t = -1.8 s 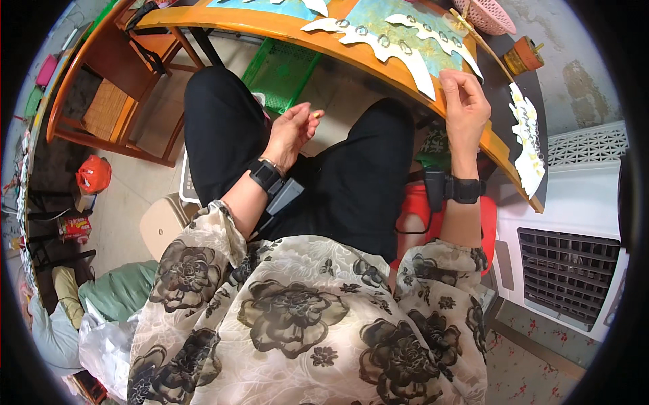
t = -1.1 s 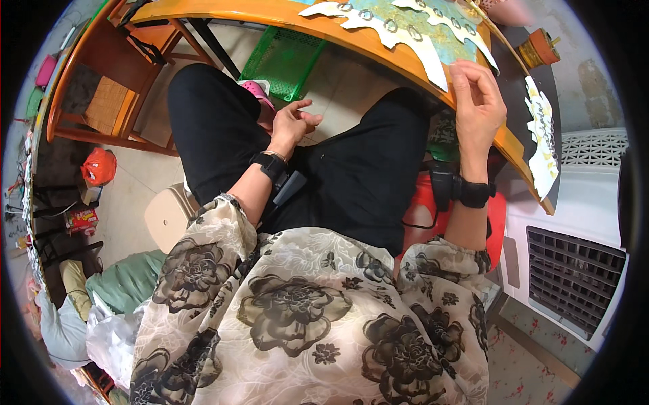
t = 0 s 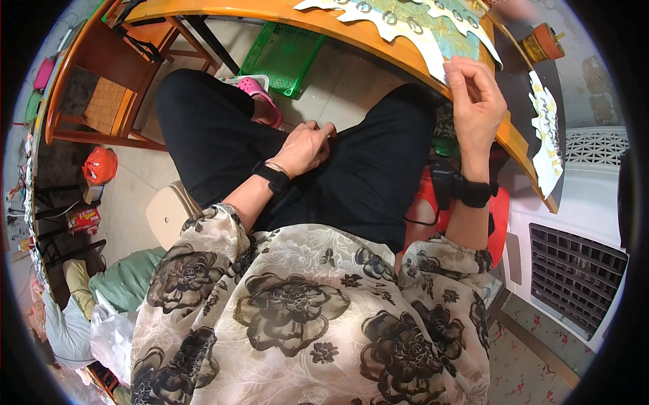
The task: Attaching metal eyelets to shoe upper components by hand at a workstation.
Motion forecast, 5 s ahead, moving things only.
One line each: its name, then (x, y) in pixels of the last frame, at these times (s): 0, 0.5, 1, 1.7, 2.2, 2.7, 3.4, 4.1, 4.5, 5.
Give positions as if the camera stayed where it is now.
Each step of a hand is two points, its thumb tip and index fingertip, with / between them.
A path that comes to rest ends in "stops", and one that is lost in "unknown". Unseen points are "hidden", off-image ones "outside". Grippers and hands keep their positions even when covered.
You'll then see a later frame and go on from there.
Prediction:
white scalloped shoe upper piece with metal eyelets: (389, 23) (389, 23) (389, 23) (389, 23) (389, 23) (393, 24) (341, 46) (365, 38) (360, 38) (356, 40)
left hand: (322, 154)/(329, 137) (312, 119)/(304, 107) (314, 132)/(308, 120) (292, 97)/(283, 86) (295, 55)/(301, 50) (295, 39)/(309, 38) (292, 46)/(313, 43) (310, 30)/(308, 21) (316, 31)/(310, 17) (316, 22)/(315, 16)
right hand: (447, 65)/(451, 68) (448, 67)/(450, 70) (327, 151)/(331, 142) (331, 152)/(332, 150) (351, 57)/(356, 37) (333, 16)/(336, 11) (339, 44)/(340, 21) (332, 14)/(325, 11) (328, 6)/(326, 4) (326, 11)/(323, 8)

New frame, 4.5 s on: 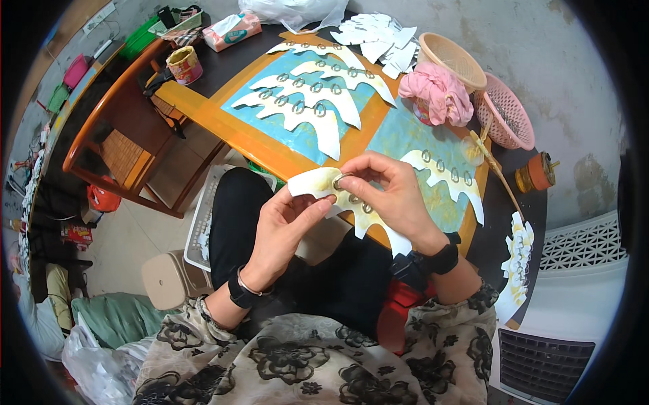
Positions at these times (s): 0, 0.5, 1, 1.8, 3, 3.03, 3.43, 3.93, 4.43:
white scalloped shoe upper piece with metal eyelets: (361, 211) (358, 214) (355, 218) (353, 217) (374, 210) (373, 209) (370, 208) (385, 212) (392, 214)
left hand: (326, 206)/(324, 181) (328, 199)/(328, 184) (323, 195)/(298, 165) (326, 196)/(299, 164) (349, 192)/(362, 159) (350, 193)/(362, 159) (351, 195)/(358, 164) (353, 197)/(355, 190) (356, 194)/(356, 186)
right hand: (341, 183)/(339, 175) (338, 186)/(336, 178) (339, 187)/(331, 179) (336, 187)/(335, 183) (364, 188)/(368, 185) (363, 188)/(368, 185) (362, 191)/(367, 186) (377, 190)/(380, 175) (405, 246)/(419, 202)

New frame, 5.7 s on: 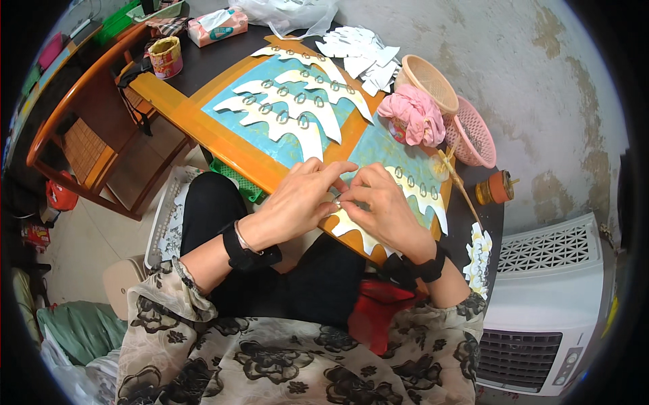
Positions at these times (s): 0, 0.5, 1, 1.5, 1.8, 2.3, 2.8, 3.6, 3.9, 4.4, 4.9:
left hand: (335, 210)/(355, 167) (331, 212)/(336, 202) (330, 211)/(328, 205) (331, 210)/(329, 202) (330, 212)/(329, 204) (332, 212)/(330, 204) (334, 210)/(346, 171) (333, 193)/(343, 152) (333, 195)/(344, 152) (326, 205)/(355, 160) (327, 205)/(350, 148)

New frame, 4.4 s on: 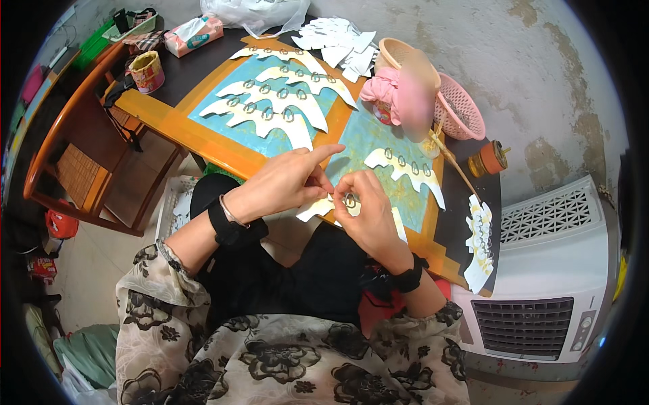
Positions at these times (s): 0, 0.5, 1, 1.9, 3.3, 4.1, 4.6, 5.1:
left hand: (320, 194)/(342, 146) (320, 194)/(336, 136) (319, 191)/(334, 133) (323, 191)/(337, 134) (321, 194)/(334, 134) (325, 201)/(349, 168) (321, 206)/(347, 166) (325, 208)/(358, 173)
right hand: (336, 201)/(341, 190) (337, 201)/(336, 192) (333, 197)/(336, 190) (336, 197)/(340, 192) (338, 193)/(341, 176) (347, 206)/(352, 207) (342, 208)/(352, 209) (354, 213)/(355, 206)

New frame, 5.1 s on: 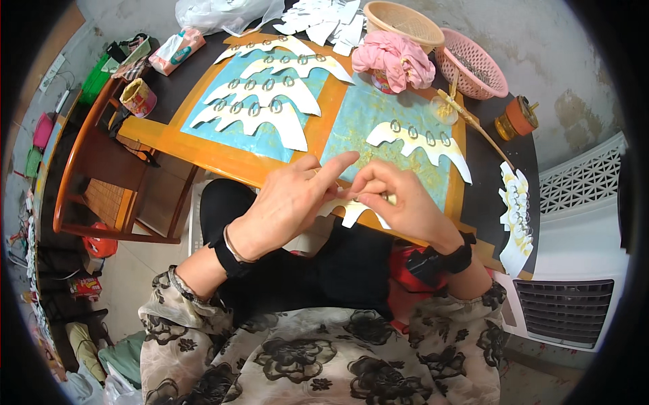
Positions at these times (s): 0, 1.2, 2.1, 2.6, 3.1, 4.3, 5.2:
left hand: (330, 198)/(356, 155) (322, 197)/(334, 169) (323, 200)/(327, 184) (331, 202)/(328, 165) (330, 201)/(335, 189) (318, 217)/(332, 198) (316, 216)/(330, 197)
right hand: (361, 200)/(361, 192) (342, 197)/(344, 188) (345, 190)/(342, 182) (346, 192)/(349, 185) (346, 200)/(354, 196) (340, 187)/(340, 180) (359, 194)/(351, 195)

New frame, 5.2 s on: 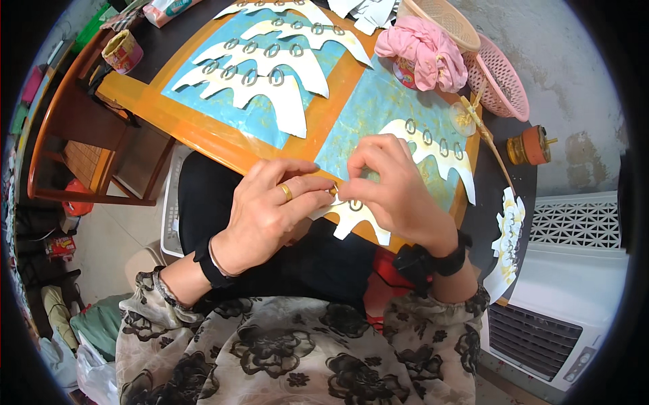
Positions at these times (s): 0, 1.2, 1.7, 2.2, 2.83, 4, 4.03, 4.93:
left hand: (305, 212)/(325, 195) (303, 221)/(328, 200) (318, 236)/(327, 209) (313, 224)/(319, 201) (324, 180)/(321, 173) (320, 185)/(315, 171) (320, 187)/(316, 175) (309, 192)/(326, 192)
right hand: (357, 196)/(349, 196) (358, 205)/(365, 201) (354, 219)/(355, 211) (351, 229)/(341, 204) (345, 232)/(335, 206) (346, 233)/(332, 207) (345, 232)/(333, 206) (341, 239)/(336, 206)

